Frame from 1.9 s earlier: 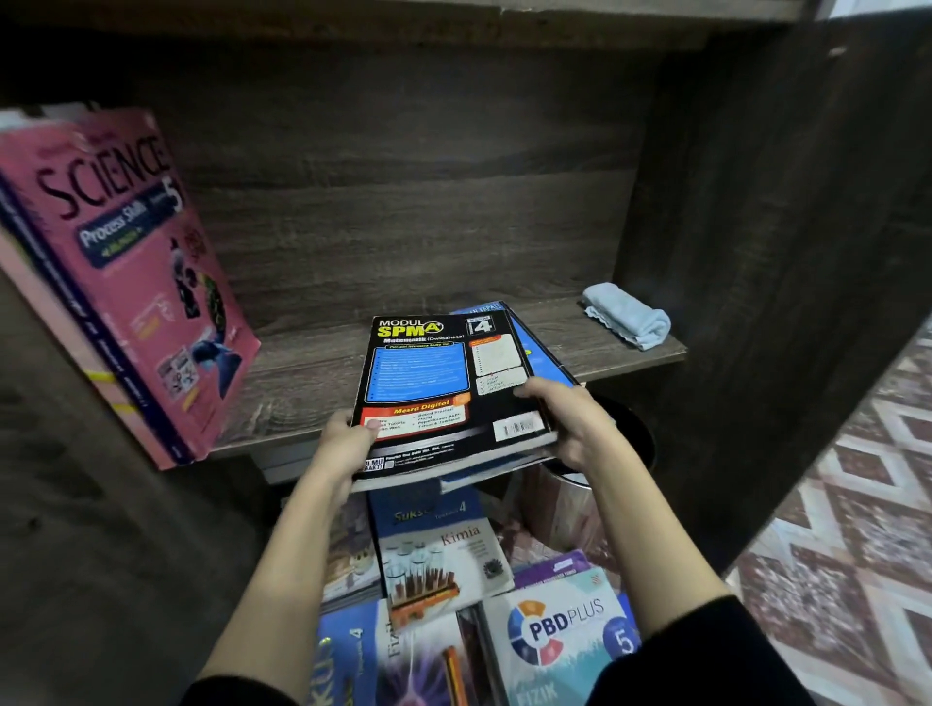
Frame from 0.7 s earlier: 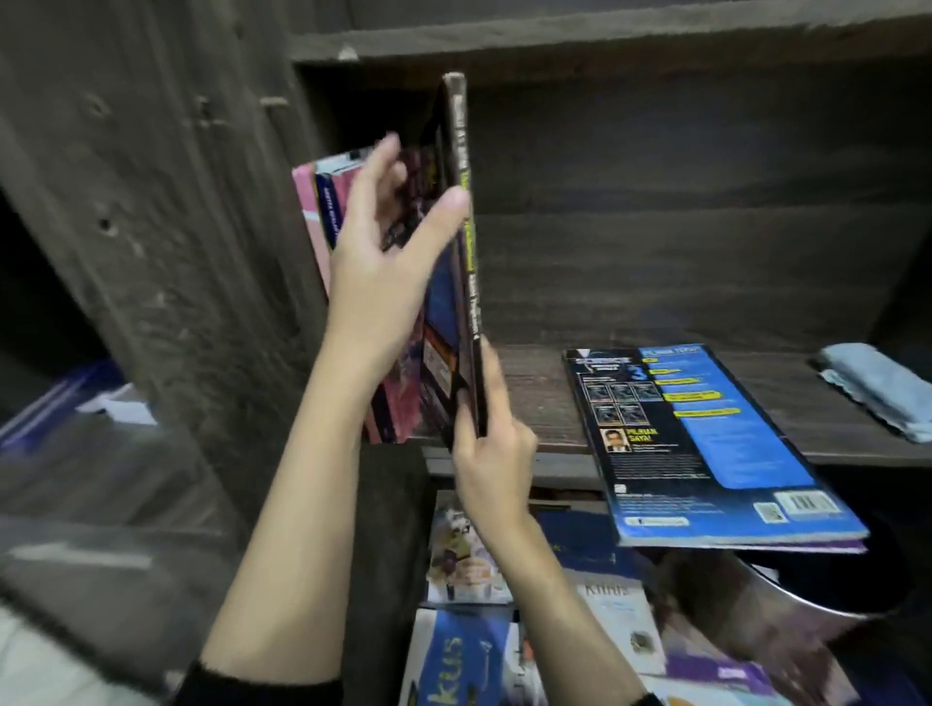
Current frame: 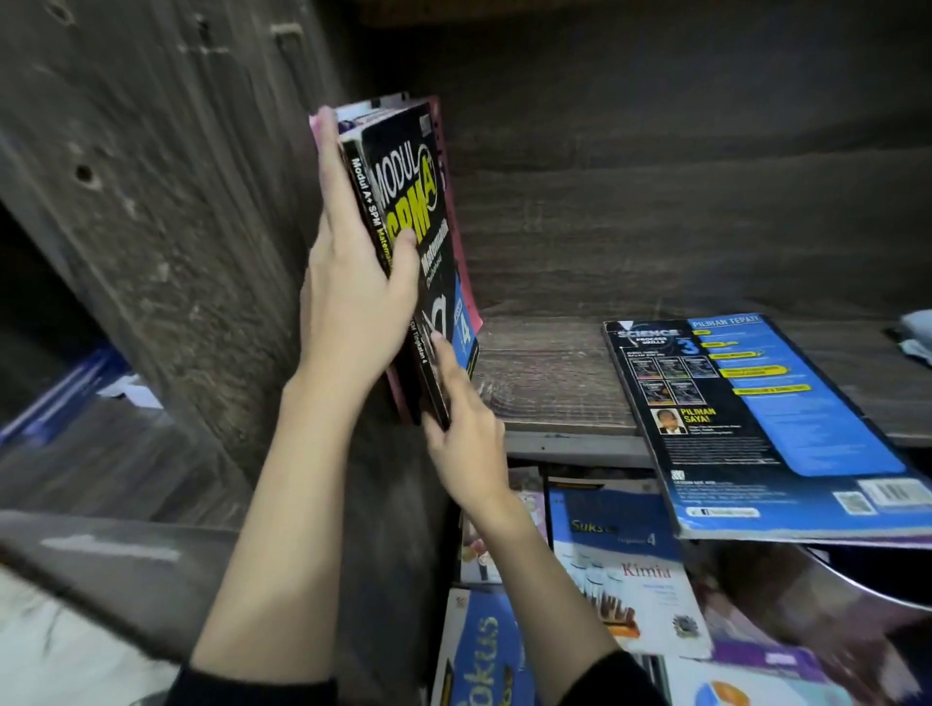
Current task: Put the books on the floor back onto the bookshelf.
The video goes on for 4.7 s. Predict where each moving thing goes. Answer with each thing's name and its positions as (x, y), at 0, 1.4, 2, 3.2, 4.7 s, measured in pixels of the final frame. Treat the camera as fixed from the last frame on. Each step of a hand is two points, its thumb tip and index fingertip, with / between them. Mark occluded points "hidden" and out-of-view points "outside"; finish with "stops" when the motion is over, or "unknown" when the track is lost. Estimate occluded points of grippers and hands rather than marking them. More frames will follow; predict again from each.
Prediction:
black Modul SPM book: (419, 255) (412, 244) (416, 240) (493, 226) (493, 226)
black and blue Science book: (750, 419) (750, 419) (750, 419) (724, 420) (658, 306)
left hand: (402, 233)/(322, 112) (419, 297)/(386, 262) (419, 300)/(405, 305) (657, 422)/(609, 423) (570, 381)/(554, 353)
right hand: (424, 414)/(437, 323) (432, 433)/(445, 381) (444, 424)/(441, 382) (800, 419)/(873, 418) (726, 362)/(758, 294)

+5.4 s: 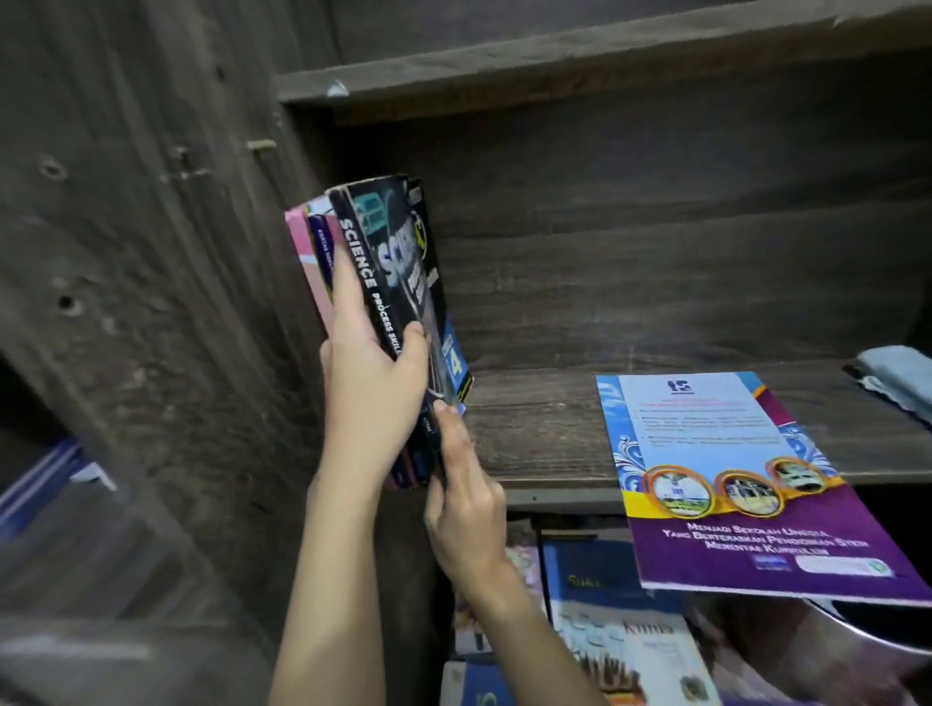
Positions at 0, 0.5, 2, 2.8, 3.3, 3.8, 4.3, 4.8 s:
black and blue Science book: (405, 306) (374, 325) (417, 327) (454, 318) stops
purple notebook: (735, 480) (735, 480) (735, 480) (735, 480) (726, 479) (720, 473) (688, 422) (676, 284)
left hand: (418, 322)/(353, 226) (407, 346)/(323, 247) (389, 346)/(376, 352) (456, 338)/(454, 322) (616, 479)/(578, 492) (640, 496)/(644, 492) (594, 467)/(604, 465) (510, 270)/(500, 257)
right hand: (440, 467)/(443, 381) (410, 465)/(414, 395) (403, 483)/(432, 412) (539, 421)/(510, 384) (772, 460)/(815, 452) (769, 498)/(782, 499) (742, 460)/(734, 395) (661, 380)/(701, 301)

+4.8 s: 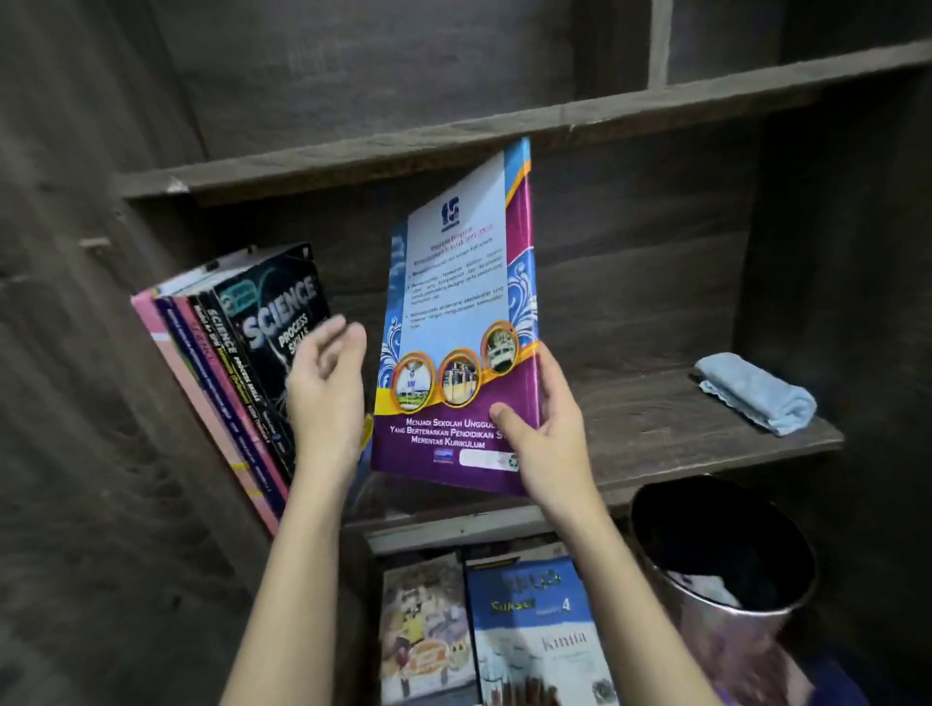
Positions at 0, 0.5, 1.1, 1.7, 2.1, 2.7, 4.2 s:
purple notebook: (459, 335) (345, 355) (288, 375) (302, 383) (310, 377) stops
left hand: (355, 326)/(348, 315) (390, 232)/(283, 194) (252, 328)/(178, 246) (254, 354)/(191, 276) (241, 339)/(193, 272) (242, 339)/(193, 278) (259, 354)/(183, 306)
right hand: (497, 409)/(516, 340) (387, 468)/(375, 390) (316, 509)/(294, 432) (317, 548)/(323, 458) (316, 532)/(339, 463) (317, 521)/(333, 458) (356, 511)/(354, 460)

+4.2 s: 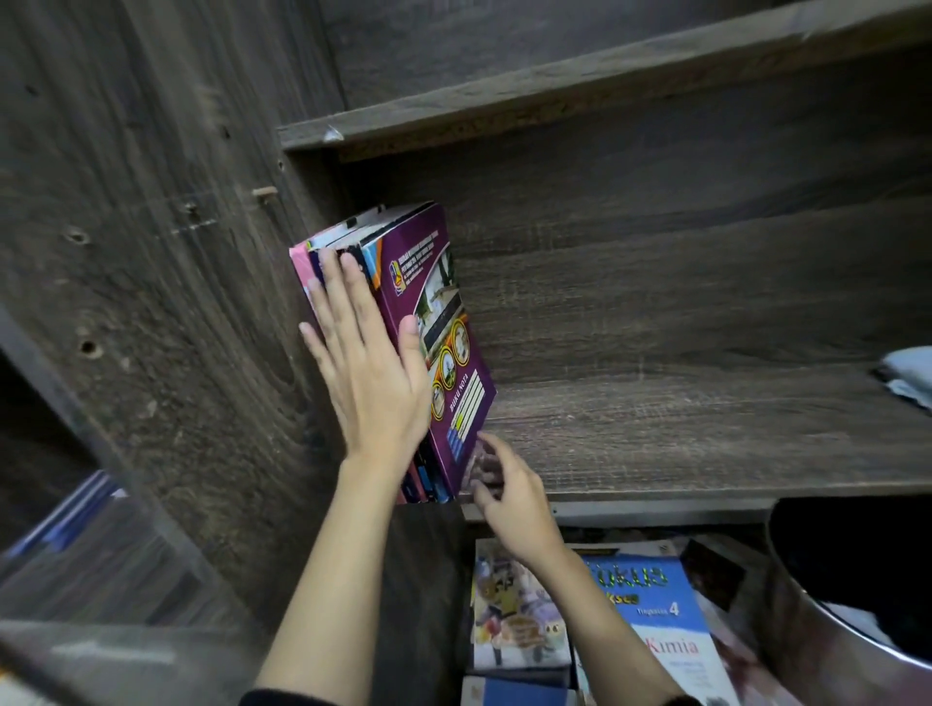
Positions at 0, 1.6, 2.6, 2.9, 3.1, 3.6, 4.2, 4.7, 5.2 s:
blue and white Fokus Kimia book: (652, 633) (636, 629) (640, 603) (658, 641) (686, 696) (785, 658) (667, 497) (643, 490) (660, 488)
blue and white Fokus Kimia book: hidden hidden (648, 670) (659, 697) outside (749, 697) (686, 595) (643, 598) (650, 576)
left hand: (404, 314)/(338, 260) (596, 686)/(607, 695) (609, 605)/(605, 629) (599, 614)/(592, 646) (599, 634)/(593, 680) (637, 554)/(627, 597) (617, 493)/(598, 525) (614, 485)/(602, 521) (613, 474)/(622, 502)
right hand: (474, 482)/(474, 430) (672, 650)/(698, 663) (678, 613)/(679, 628) (714, 636)/(710, 662) (743, 656)/(749, 696) (816, 576)/(809, 595) (715, 502)/(727, 503) (628, 570)/(685, 456) (671, 547)/(653, 499)

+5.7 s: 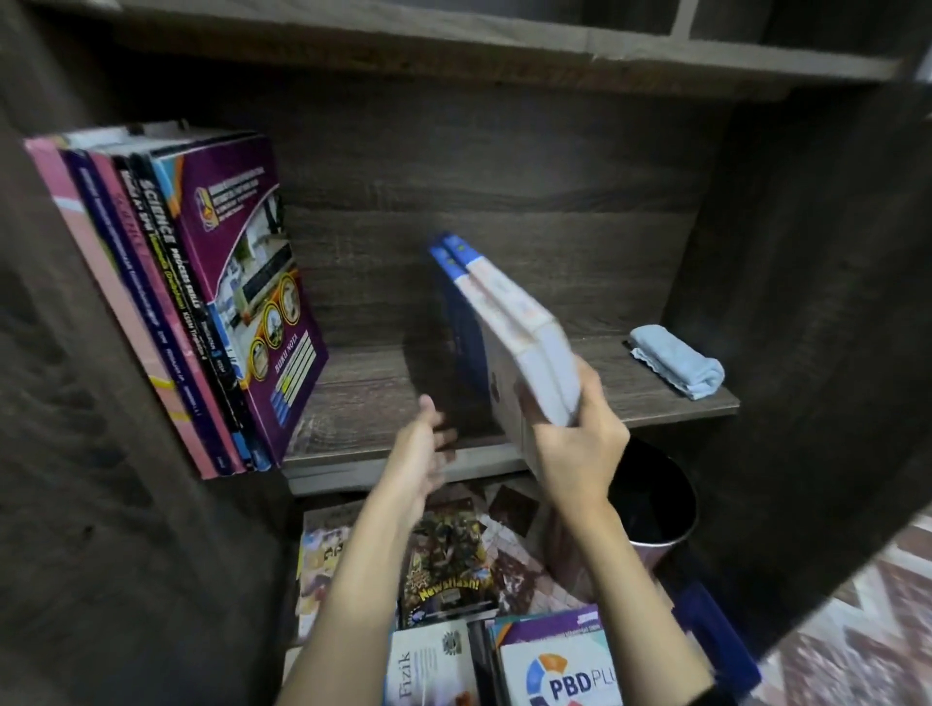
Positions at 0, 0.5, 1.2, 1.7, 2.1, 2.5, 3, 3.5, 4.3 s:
blue and white Fokus Kimia book: (521, 320) (504, 495) (499, 492) (525, 500) (504, 408) stops
blue and white Fokus Kimia book: (488, 342) (530, 386) (511, 402) (503, 408) (503, 410) (490, 417) (463, 413) (410, 313) (264, 310)
left hand: (425, 394)/(448, 409) (458, 413)/(492, 417) (464, 423)/(474, 427) (459, 433)/(470, 441) (451, 439)/(463, 446) (412, 417)/(420, 441) (361, 412)/(371, 431) (320, 291)/(332, 280) (248, 282)/(209, 208)
right hand: (528, 386)/(561, 346) (543, 402)/(576, 400) (525, 426)/(546, 452) (582, 389)/(625, 385) (556, 396)/(593, 403) (537, 417)/(576, 407) (494, 436)/(485, 409) (414, 371)/(433, 324) (256, 445)/(267, 353)

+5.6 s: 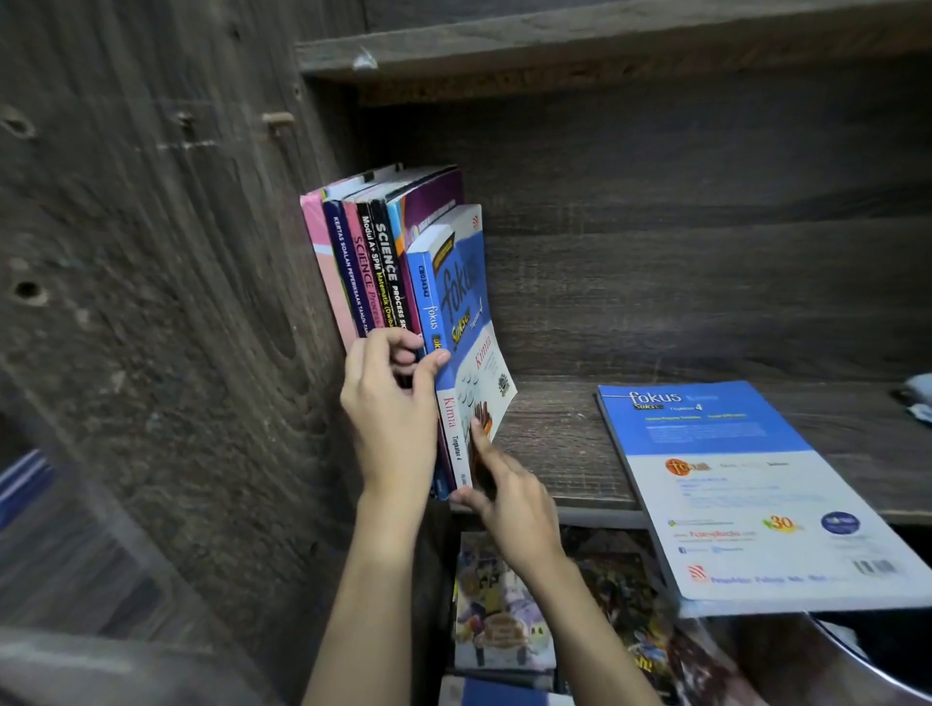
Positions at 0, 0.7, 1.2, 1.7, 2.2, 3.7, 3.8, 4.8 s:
blue and white Fokus Kimia book: (743, 488) (743, 488) (743, 488) (743, 488) (741, 498) (673, 319) (644, 329) (502, 348)
left hand: (436, 351)/(419, 346) (431, 356)/(418, 352) (437, 358)/(415, 359) (551, 431)/(556, 437) (688, 502)/(642, 518) (532, 291)/(524, 259) (522, 264)/(510, 228) (468, 321)/(422, 236)
right hand: (448, 488)/(475, 408) (463, 476)/(483, 408) (461, 482)/(476, 411) (699, 440)/(704, 416) (793, 507)/(851, 541) (641, 388)/(668, 355) (607, 401)/(634, 363) (462, 514)/(472, 404)

